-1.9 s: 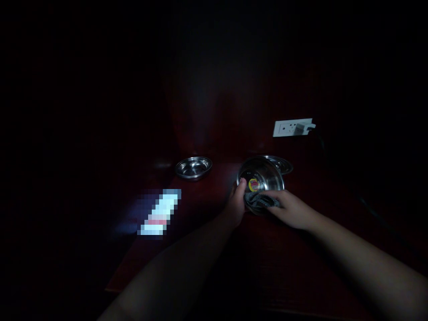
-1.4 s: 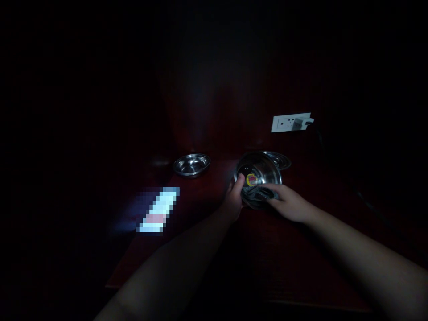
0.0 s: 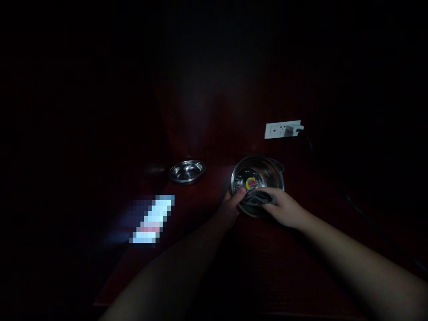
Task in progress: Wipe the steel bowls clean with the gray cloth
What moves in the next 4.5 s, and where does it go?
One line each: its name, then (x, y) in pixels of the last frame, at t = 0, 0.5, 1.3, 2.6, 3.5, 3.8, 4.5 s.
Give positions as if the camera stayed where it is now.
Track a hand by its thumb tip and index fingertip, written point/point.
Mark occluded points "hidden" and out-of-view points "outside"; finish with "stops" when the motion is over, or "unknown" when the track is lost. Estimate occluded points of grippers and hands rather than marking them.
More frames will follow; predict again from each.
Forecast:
gray cloth: (257, 199) (262, 189) (254, 202) (252, 203) (252, 203) (258, 197) (256, 190)
left hand: (243, 188)/(247, 181) (253, 193)/(251, 181) (245, 188)/(243, 179) (239, 185)/(240, 180) unknown
right hand: (258, 202)/(247, 198) (263, 182)/(257, 180) (250, 210)/(242, 208) (255, 209)/(244, 208) (260, 206)/(250, 206) (260, 201)/(255, 205) (258, 195)/(246, 189)

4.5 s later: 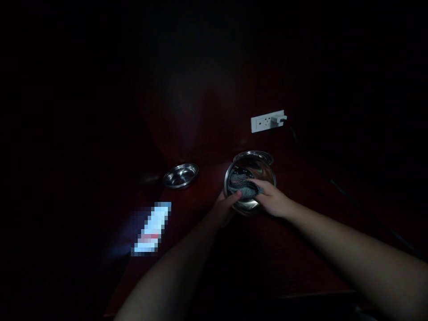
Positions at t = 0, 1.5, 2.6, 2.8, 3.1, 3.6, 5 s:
gray cloth: (243, 187) (242, 201) (245, 183) (246, 181) (247, 185) (246, 195) (250, 205)
left hand: (242, 192)/(244, 184) (226, 182)/(246, 187) (242, 198)/(243, 184) (241, 198)/(243, 186) (242, 199)/(240, 184) (244, 201)/(242, 184) (244, 197)/(243, 183)
right hand: (246, 192)/(235, 187) (249, 205)/(247, 208) (257, 192)/(240, 177) (257, 189)/(246, 175) (256, 187)/(252, 186) (253, 194)/(251, 199) (255, 210)/(245, 206)

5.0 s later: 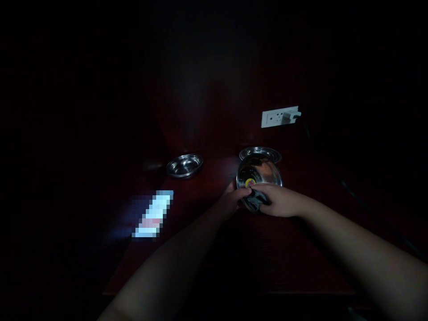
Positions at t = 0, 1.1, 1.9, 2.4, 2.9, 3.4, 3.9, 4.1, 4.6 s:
gray cloth: (255, 200) (254, 193) (256, 193) (254, 190) (255, 194) (255, 195) (255, 192) (256, 185) (261, 171)
right hand: (259, 205)/(250, 201) (252, 199)/(247, 197) (252, 198)/(247, 196) (251, 198)/(248, 197) (251, 203)/(248, 199) (252, 205)/(248, 199) (250, 201)/(248, 197) (249, 192)/(248, 189) (264, 180)/(256, 168)

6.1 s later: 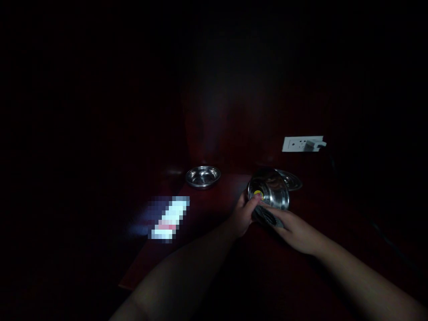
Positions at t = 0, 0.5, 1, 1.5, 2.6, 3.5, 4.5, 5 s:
steel bowl with yellow sticker: (268, 194) (266, 195) (265, 194) (270, 199) (272, 204) (268, 201) stops
gray cloth: (267, 217) (266, 216) (264, 213) (273, 200) (266, 216) (268, 198) (263, 213) (264, 216)
left hand: (258, 195)/(258, 189) (260, 199)/(257, 189) (253, 193)/(253, 187) (259, 201)/(259, 193) (253, 193)/(266, 196) (250, 193)/(259, 194) (246, 192)/(256, 192) unknown
right hand: (266, 223)/(252, 207) (272, 223)/(252, 207) (274, 224)/(257, 215) (278, 217)/(265, 198) (273, 221)/(263, 221) (278, 210)/(268, 204) (275, 222)/(269, 221) (272, 225)/(263, 222)

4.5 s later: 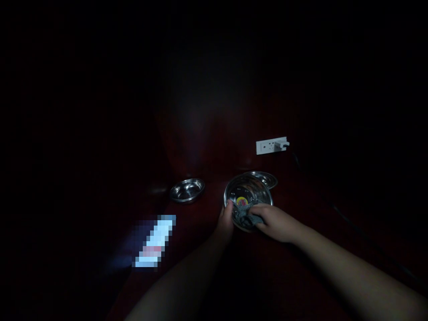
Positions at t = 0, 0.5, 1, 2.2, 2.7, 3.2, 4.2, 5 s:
gray cloth: (245, 217) (246, 219) (246, 217) (252, 203) (252, 204) (250, 206) (247, 216) (248, 218)
right hand: (257, 223)/(252, 224) (254, 227)/(246, 225) (253, 227)/(238, 220) (257, 217)/(251, 203) (254, 219)/(251, 206) (256, 220)/(251, 208) (254, 224)/(251, 226) (251, 226)/(249, 226)

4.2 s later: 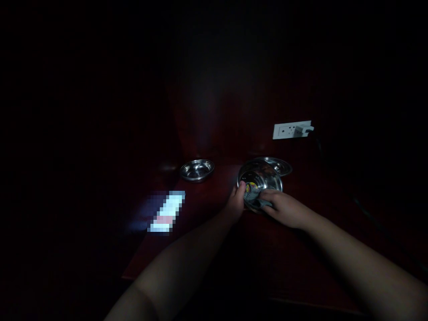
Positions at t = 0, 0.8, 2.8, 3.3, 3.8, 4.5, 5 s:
gray cloth: (256, 199) (257, 201) (259, 207) (255, 209) (254, 207) (262, 202) (270, 188)
left hand: (241, 181)/(247, 181) (242, 181)/(248, 180) (238, 179)/(247, 180) (238, 179)/(249, 178) (238, 179)/(248, 180) (255, 190)/(249, 177) (255, 189)/(247, 175)
right hand: (262, 206)/(259, 208) (259, 208)/(257, 208) (261, 202)/(258, 210) (258, 217)/(246, 200) (261, 215)/(249, 205) (262, 206)/(251, 201) (270, 187)/(271, 196)

